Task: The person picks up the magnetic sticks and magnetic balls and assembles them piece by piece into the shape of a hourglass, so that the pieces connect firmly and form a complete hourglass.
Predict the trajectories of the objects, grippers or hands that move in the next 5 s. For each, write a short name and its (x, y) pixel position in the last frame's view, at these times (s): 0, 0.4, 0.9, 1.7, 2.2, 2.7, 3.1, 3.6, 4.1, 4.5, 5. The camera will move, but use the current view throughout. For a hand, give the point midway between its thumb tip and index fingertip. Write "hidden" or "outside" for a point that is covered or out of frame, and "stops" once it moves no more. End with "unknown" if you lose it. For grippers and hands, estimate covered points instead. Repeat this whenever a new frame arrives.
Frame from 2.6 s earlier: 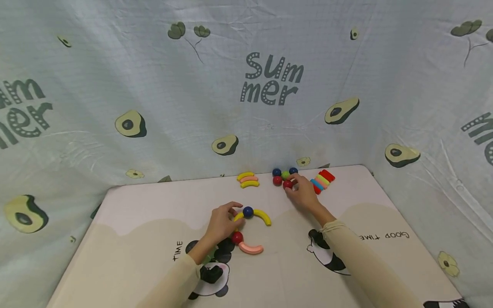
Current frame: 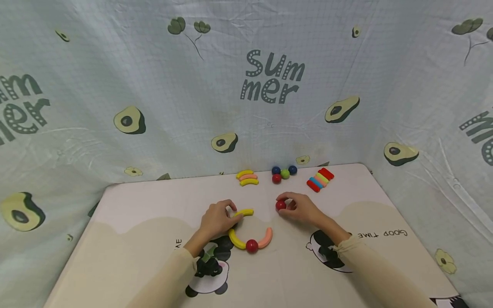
red magnetic ball: (280, 205) (279, 209) (279, 208) (269, 211) (262, 214) (261, 214) (259, 211) stops
right hand: (276, 207) (274, 209) (275, 209) (265, 212) (258, 215) (257, 215) (255, 212) (260, 212) (266, 222) (265, 229) (267, 230)

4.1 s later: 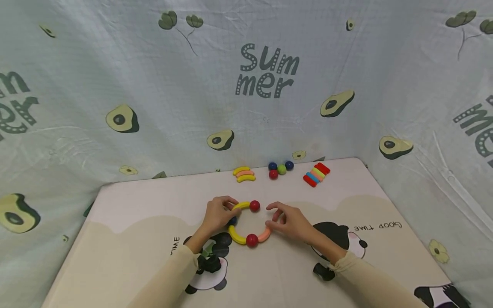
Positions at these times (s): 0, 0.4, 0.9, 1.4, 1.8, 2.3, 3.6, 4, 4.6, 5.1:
right hand: (263, 217) (262, 224) (263, 225) (261, 222) (260, 224) (260, 223) (260, 213) (258, 209) (256, 210) (256, 205)

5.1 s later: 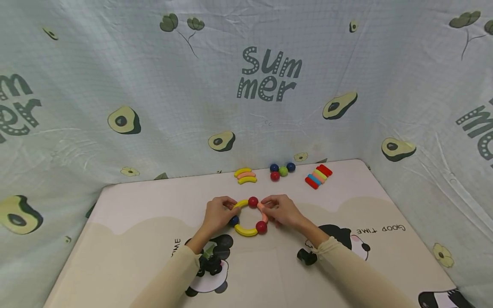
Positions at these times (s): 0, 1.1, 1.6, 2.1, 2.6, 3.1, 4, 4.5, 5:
short red magnetic stick: (327, 169) (327, 169) (327, 169) (327, 169) (327, 169) (327, 169) (325, 168) (321, 169) (297, 191)
left hand: (235, 207) (235, 208) (236, 216) (235, 221) stops
right hand: (258, 207) (258, 206) (259, 206) (269, 203) (303, 176) (317, 167) (323, 169) (317, 172) (294, 191)

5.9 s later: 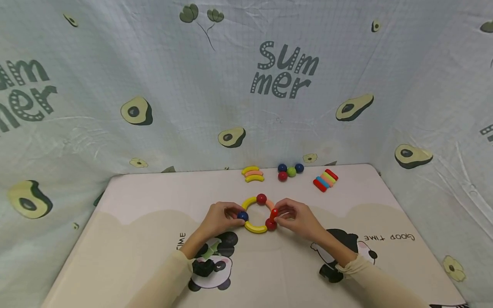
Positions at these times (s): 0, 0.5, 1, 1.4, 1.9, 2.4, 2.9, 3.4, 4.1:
short red magnetic stick: (332, 175) (332, 175) (332, 175) (332, 175) (332, 175) (332, 175) (332, 175) (332, 174) (312, 170)
right hand: (271, 215) (270, 217) (271, 217) (275, 211) (306, 178) (320, 170) (328, 172) (329, 174) (308, 172)

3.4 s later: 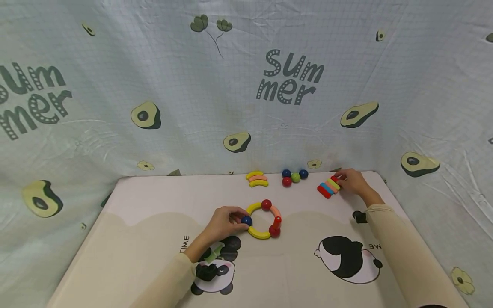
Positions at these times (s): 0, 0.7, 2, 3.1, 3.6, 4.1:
short red magnetic stick: (337, 179) (317, 174) (267, 195) (269, 196) (269, 197) (274, 198)
right hand: (333, 179) (312, 176) (265, 195) (265, 200) (265, 202) (268, 205)

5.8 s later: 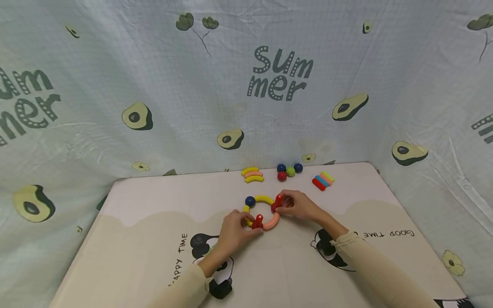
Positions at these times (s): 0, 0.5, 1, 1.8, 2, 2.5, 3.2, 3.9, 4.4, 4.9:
red magnetic ball: (276, 208) (275, 218) (275, 220) stops
short red magnetic stick: (259, 220) (250, 217) (248, 215) (245, 210) (243, 210) (243, 209) (244, 209) (244, 208) (244, 208) (245, 204)
short red magnetic stick: (279, 199) (279, 211) (279, 213) (277, 213) stops
short yellow-green magnetic stick: (329, 175) (329, 175) (329, 175) (329, 175) (326, 176) (328, 176) (314, 171) (275, 179) (264, 185) (263, 183)
left hand: (256, 226) (247, 222) (246, 220) (242, 216) (241, 215) (241, 215) (241, 214) (241, 214) (241, 213) (242, 210)
right hand: (273, 207) (275, 217) (291, 200) (324, 175) (325, 176) (327, 177) (312, 173) (273, 182) (263, 187) (260, 185)

